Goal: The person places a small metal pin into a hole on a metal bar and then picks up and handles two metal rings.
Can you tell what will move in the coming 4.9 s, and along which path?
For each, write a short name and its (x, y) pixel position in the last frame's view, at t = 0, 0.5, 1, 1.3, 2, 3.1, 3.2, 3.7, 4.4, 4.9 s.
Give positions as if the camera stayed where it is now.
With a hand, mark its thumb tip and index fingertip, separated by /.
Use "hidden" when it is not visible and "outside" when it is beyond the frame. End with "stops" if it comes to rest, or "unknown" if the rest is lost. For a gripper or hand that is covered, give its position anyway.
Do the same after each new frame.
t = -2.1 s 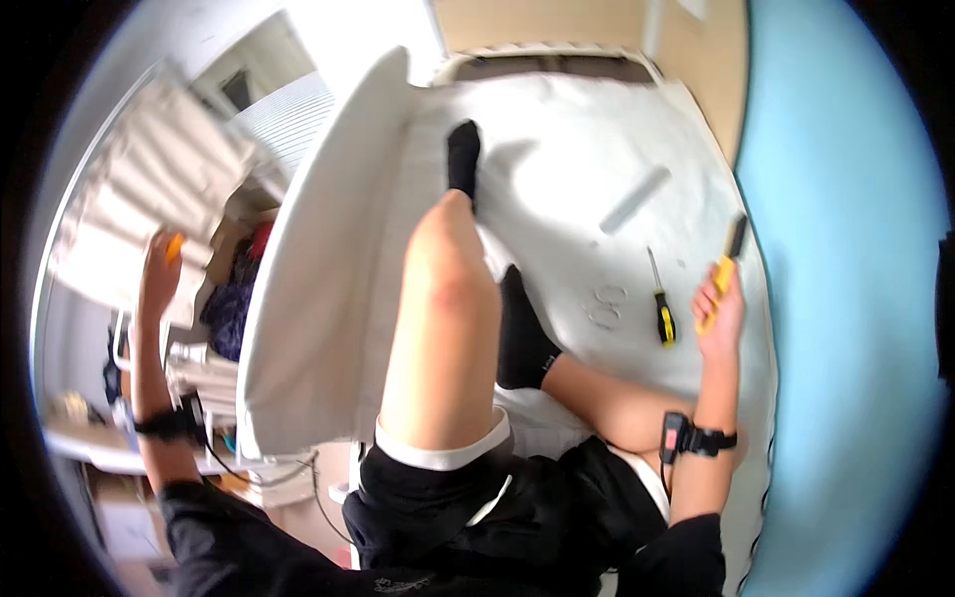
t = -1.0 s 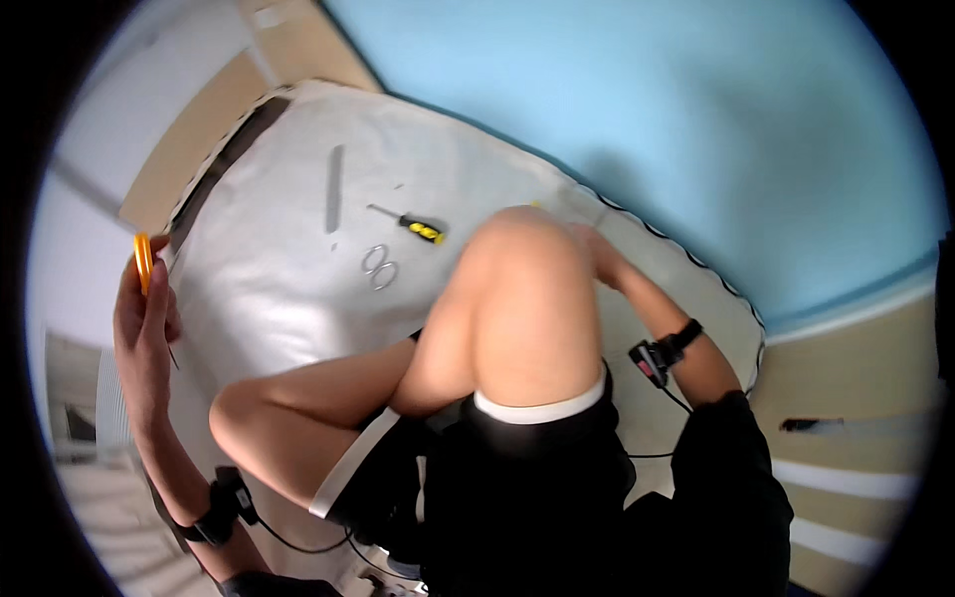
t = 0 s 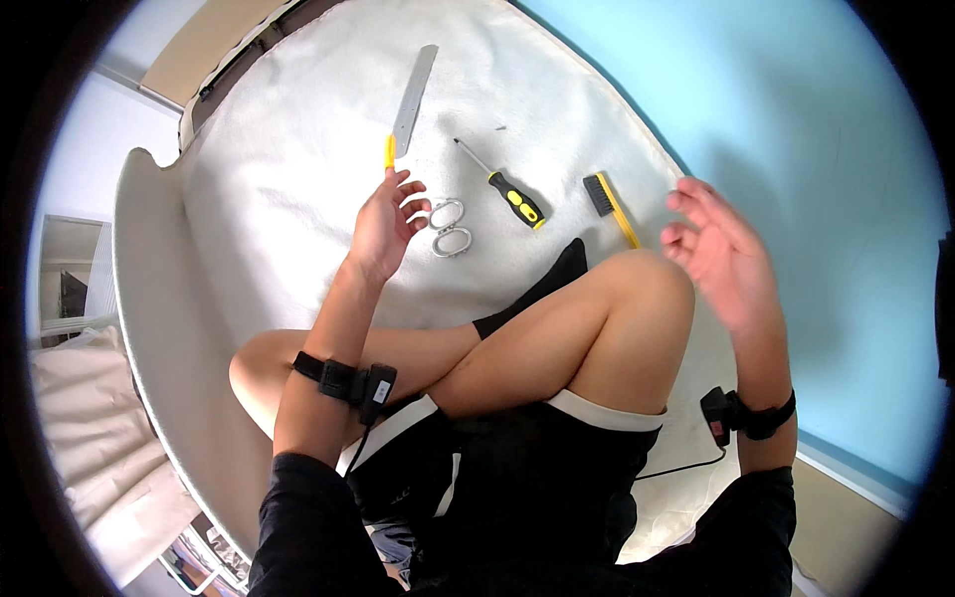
small yellow screwdriver: (389, 161) (446, 150) stops
flat metal bar with holes: (413, 100) (413, 100) (413, 100) (413, 100) (413, 100) (405, 101) (404, 101) (413, 92) (417, 120) (426, 120)
small brass screw: (396, 179) (402, 180) hidden hidden hidden hidden hidden hidden (454, 131) (444, 134)
left hand: (401, 182)/(417, 180) (391, 190)/(391, 192) (400, 156)/(393, 158) (499, 128)/(493, 120) (482, 145)/(487, 138) (394, 161)/(373, 156) (393, 155)/(378, 151) (391, 154)/(403, 156) (398, 185)/(404, 185) (404, 188)/(409, 189)
right hand: (711, 193)/(679, 186) (355, 262)/(345, 275) (372, 235)/(363, 250) (457, 161)/(437, 166) (520, 113)/(515, 117) (474, 129)/(465, 125) (473, 124)/(458, 121) (480, 114)/(472, 112) (445, 128)/(444, 133) (439, 128)/(440, 134)

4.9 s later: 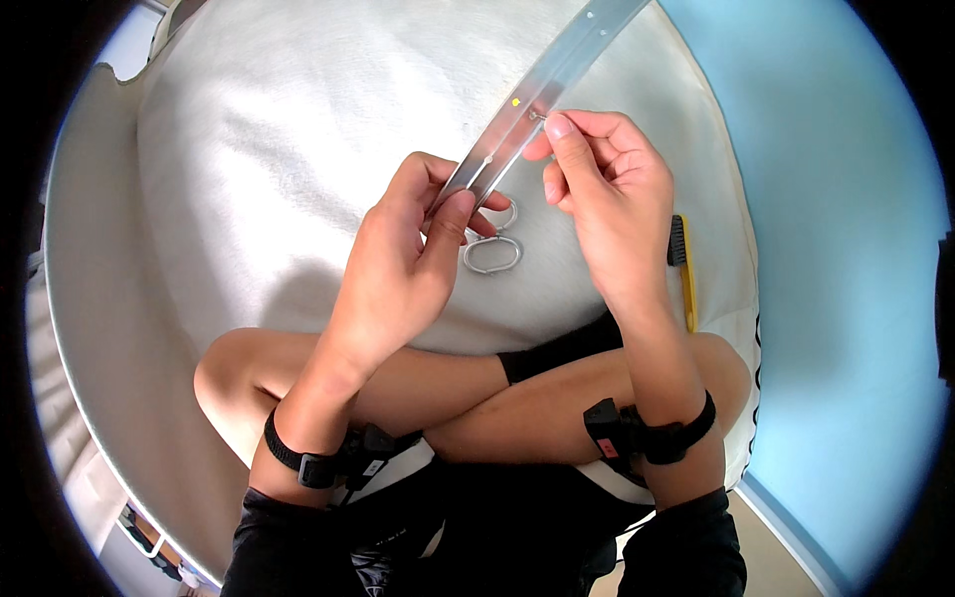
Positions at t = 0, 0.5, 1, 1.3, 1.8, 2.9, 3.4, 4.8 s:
flat metal bar with holes: (534, 96) (534, 108) (532, 110) (521, 108) (537, 121) (558, 136) (538, 124) (545, 133)
small brass screw: (537, 115) (539, 128) (540, 130) (524, 122) (537, 140) (560, 155) (542, 138) (514, 186)
small brass screw: hidden hidden hidden (635, 135) hidden hidden (565, 120) hidden
left hand: (468, 194)/(474, 195) (484, 204)/(492, 203) (484, 200)/(495, 200) (476, 194)/(490, 192) (485, 207)/(499, 203) (497, 219)/(507, 218) (483, 206)/(498, 205) (493, 215)/(510, 206)
right hand: (556, 119)/(549, 124) (553, 131)/(554, 133) (556, 138)/(553, 124) (635, 122)/(618, 103) (590, 119)/(586, 123) (570, 136)/(579, 133) (592, 136)/(603, 120) (521, 193)/(526, 175)

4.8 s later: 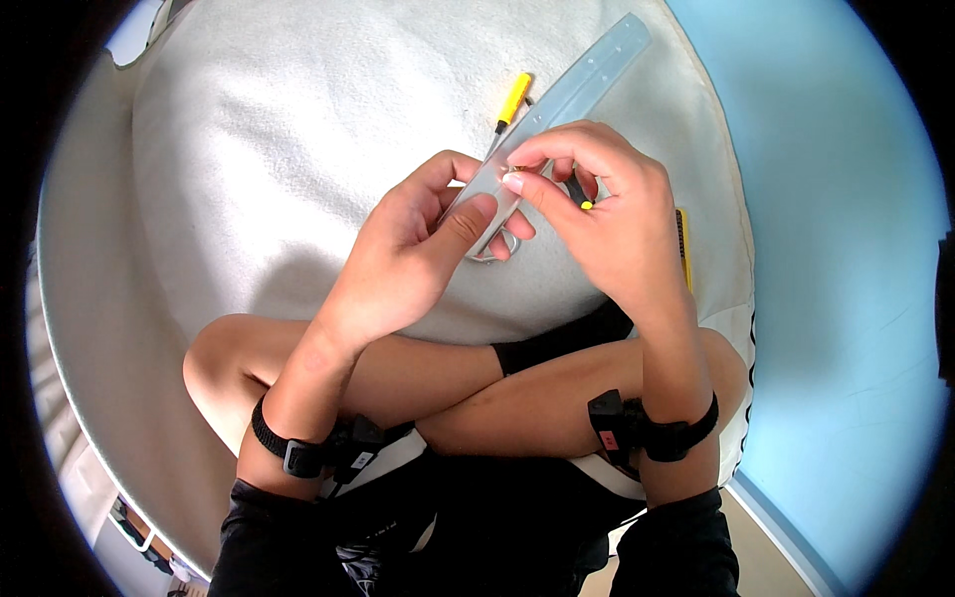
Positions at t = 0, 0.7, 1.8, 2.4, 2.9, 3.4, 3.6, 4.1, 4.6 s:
flat metal bar with holes: (546, 119) (542, 110) (561, 124) (562, 126) (566, 135) (552, 127) (551, 127) (556, 120) (544, 113)
small brass screw: (515, 169) (507, 161) (515, 174) (522, 179) (527, 184) (515, 172) (516, 174) (519, 166) (514, 164)
small brass screw: hidden hidden (559, 142) (557, 131) (549, 127) (540, 122) (541, 125) (546, 119) (533, 110)
right hand: (521, 176)/(528, 158) (536, 162)/(541, 141) (570, 146)/(577, 143) (567, 138)/(575, 132) (560, 145)/(566, 136) (527, 179)/(539, 173) (531, 181)/(541, 180) (527, 179)/(538, 173) (534, 175)/(542, 167)

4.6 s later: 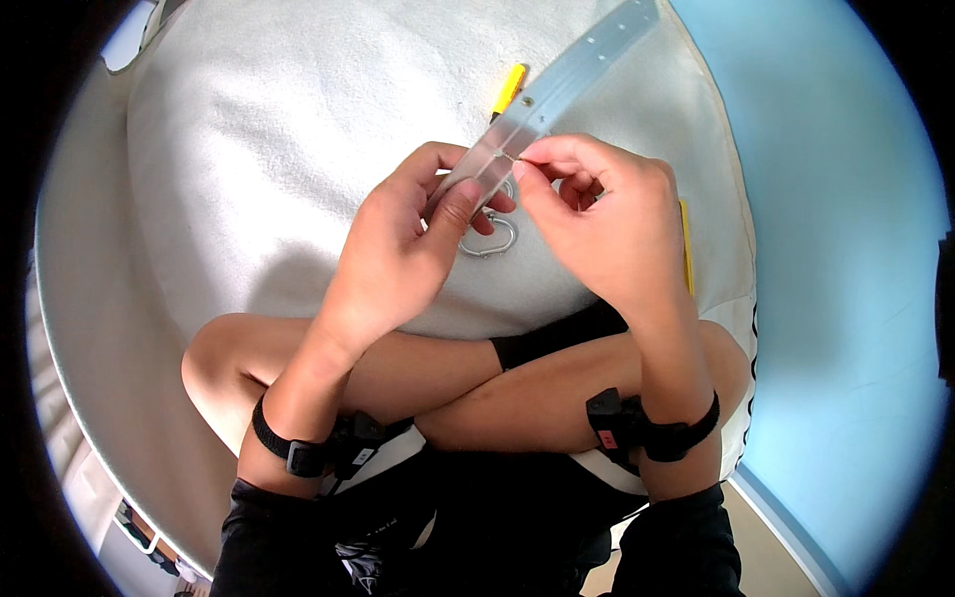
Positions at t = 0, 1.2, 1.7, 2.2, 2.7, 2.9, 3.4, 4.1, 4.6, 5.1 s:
flat metal bar with holes: (539, 104) (555, 112) (552, 111) (560, 115) (564, 117) (552, 114) (526, 105) stops
small brass screw: (509, 157) (554, 136) (552, 134) (562, 129) (572, 124) (559, 123) (533, 121) (536, 118) stops
small brass screw: (527, 101) (542, 111) (537, 107) (545, 113) (550, 119) (539, 111) (517, 100) stops
left hand: (481, 186)/(492, 177) (491, 195)/(501, 188) (484, 191)/(498, 185) (490, 195)/(501, 189) (493, 198)/(506, 191) (490, 191)/(503, 185) (478, 178)/(495, 174) stops
right hand: (529, 167)/(538, 159) (570, 140)/(573, 137) (567, 143)/(576, 137) (568, 137)/(575, 133) (573, 127)/(582, 121) (618, 106)/(599, 112) (602, 112)/(570, 93) (588, 118)/(575, 114) (589, 114)/(570, 110) (598, 113)/(592, 116)

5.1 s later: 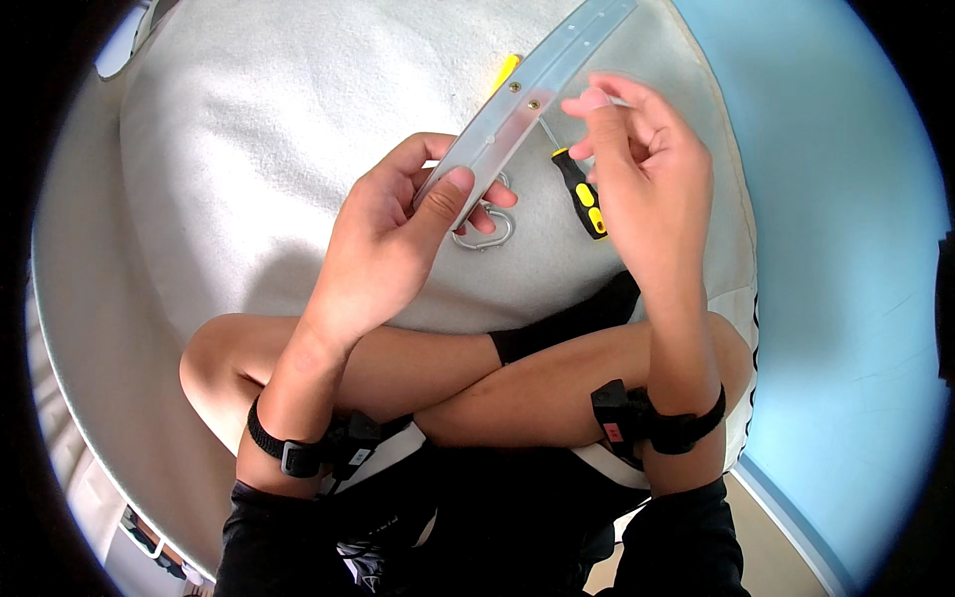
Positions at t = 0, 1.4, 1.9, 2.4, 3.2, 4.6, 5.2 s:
flat metal bar with holes: (525, 91) (506, 94) (521, 73) (783, 323) (702, 374) stops
small brass screw: (534, 104) hidden (547, 86) hidden hidden hidden hidden
left hand: (471, 167)/(488, 163) (495, 219)/(478, 187) (530, 243)/(544, 178) (494, 199)/(495, 170) (442, 190)/(442, 174) stops
right hand: (593, 100)/(586, 104) (475, 152)/(507, 126) (552, 124)/(549, 88) (773, 387)/(773, 355) (702, 417)/(703, 398) (700, 410)/(710, 405) (698, 412)/(708, 411)

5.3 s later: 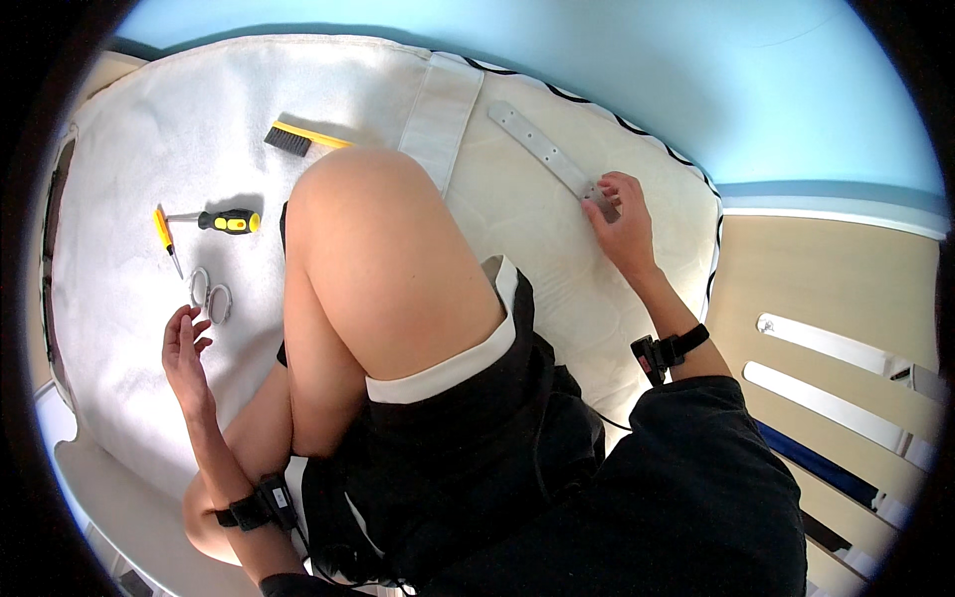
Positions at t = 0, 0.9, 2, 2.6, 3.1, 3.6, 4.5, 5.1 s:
flat metal bar with holes: (555, 161) (554, 162) (547, 197) stops
right hand: (587, 203)/(601, 188) (586, 209)/(594, 197) (592, 211)/(591, 205) (581, 215)/(577, 207) (574, 208)/(575, 204) (574, 204)/(579, 201) (568, 238)/(573, 226) (573, 245)/(574, 230)

